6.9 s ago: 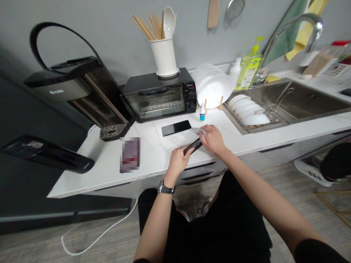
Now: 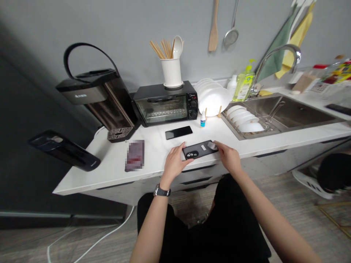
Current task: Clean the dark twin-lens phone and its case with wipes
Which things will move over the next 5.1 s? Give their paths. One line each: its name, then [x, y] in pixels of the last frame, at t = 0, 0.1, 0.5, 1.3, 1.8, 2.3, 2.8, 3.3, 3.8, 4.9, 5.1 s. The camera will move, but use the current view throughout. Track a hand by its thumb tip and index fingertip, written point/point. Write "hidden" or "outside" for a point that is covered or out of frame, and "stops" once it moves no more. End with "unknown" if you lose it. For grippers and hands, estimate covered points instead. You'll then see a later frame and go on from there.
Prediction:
white wipe: [213, 145] [213, 141] [196, 148] [195, 146] [196, 144] [201, 149] [207, 140] [186, 150] [208, 140] [208, 140] [195, 144]
left hand: [191, 159]/[186, 142] [191, 159]/[186, 142] [185, 158]/[185, 142] [185, 158]/[184, 141] [191, 159]/[185, 141] [192, 159]/[187, 141] [192, 158]/[186, 141] [183, 158]/[185, 141] [192, 158]/[187, 141] [192, 158]/[186, 140] [187, 157]/[186, 141]
right hand: [219, 148]/[213, 142] [216, 145]/[211, 140] [187, 158]/[183, 150] [184, 158]/[183, 148] [196, 152]/[193, 142] [202, 160]/[199, 148] [200, 148]/[207, 138] [186, 159]/[182, 150] [204, 151]/[206, 140] [197, 151]/[203, 140] [185, 154]/[188, 144]

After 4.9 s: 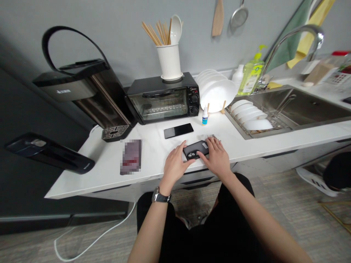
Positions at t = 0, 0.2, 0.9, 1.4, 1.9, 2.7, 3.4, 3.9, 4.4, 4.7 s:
white wipe: [210, 140] [196, 144] [191, 147] [209, 144] [192, 147] [190, 146] [204, 140] [191, 150] [210, 140] [193, 144]
right hand: [198, 152]/[204, 140] [186, 156]/[189, 145] [188, 163]/[185, 150] [207, 150]/[209, 139] [187, 167]/[185, 154] [179, 163]/[184, 150] [197, 152]/[202, 140] [193, 167]/[191, 156] [208, 148]/[214, 138] [186, 160]/[189, 146]

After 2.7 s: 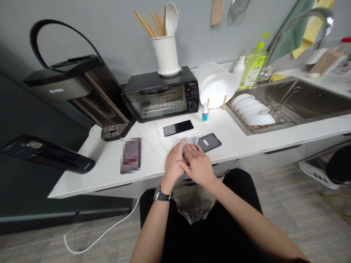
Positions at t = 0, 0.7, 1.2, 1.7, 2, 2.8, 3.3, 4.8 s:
white wipe: [190, 144] [204, 137] [191, 148] [211, 137] [193, 141] [211, 137] [191, 144] [215, 134]
left hand: [187, 157]/[186, 139] [193, 156]/[186, 138] [190, 157]/[186, 138] [194, 157]/[186, 138] [191, 156]/[185, 138] [194, 157]/[186, 138] [190, 157]/[185, 138] [194, 157]/[186, 138]
right hand: [179, 161]/[184, 147] [197, 150]/[203, 138] [194, 165]/[191, 154] [209, 146]/[215, 135] [186, 158]/[189, 143] [203, 145]/[207, 134] [190, 161]/[187, 151] [209, 147]/[208, 134]

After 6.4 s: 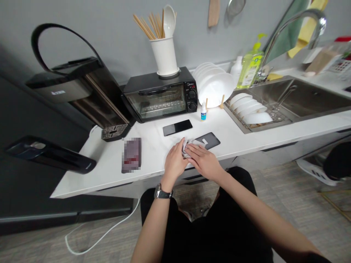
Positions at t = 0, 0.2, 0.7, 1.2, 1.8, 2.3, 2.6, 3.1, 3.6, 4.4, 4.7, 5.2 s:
white wipe: [191, 147] [203, 144] [190, 143] [210, 138] [202, 140] [200, 146] [198, 141] [206, 136] [189, 145] [196, 146] [197, 141] [190, 147]
right hand: [188, 159]/[184, 149] [203, 155]/[200, 143] [183, 157]/[184, 143] [207, 147]/[208, 136] [200, 155]/[200, 141] [199, 160]/[199, 142] [192, 159]/[196, 142] [198, 152]/[201, 137] [182, 168]/[182, 149] [185, 171]/[189, 149] [195, 156]/[194, 142] [180, 172]/[183, 149]

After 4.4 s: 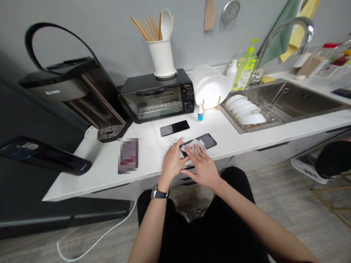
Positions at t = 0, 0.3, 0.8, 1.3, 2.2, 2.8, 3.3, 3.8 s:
white wipe: [193, 147] [194, 142] [188, 148] [208, 138] [195, 141] [206, 138] [190, 152] [187, 144]
right hand: [182, 171]/[186, 150] [192, 156]/[192, 142] [177, 172]/[180, 150] [201, 151]/[204, 137] [186, 157]/[191, 141] [198, 150]/[202, 137] [190, 164]/[190, 150] [180, 162]/[185, 146]

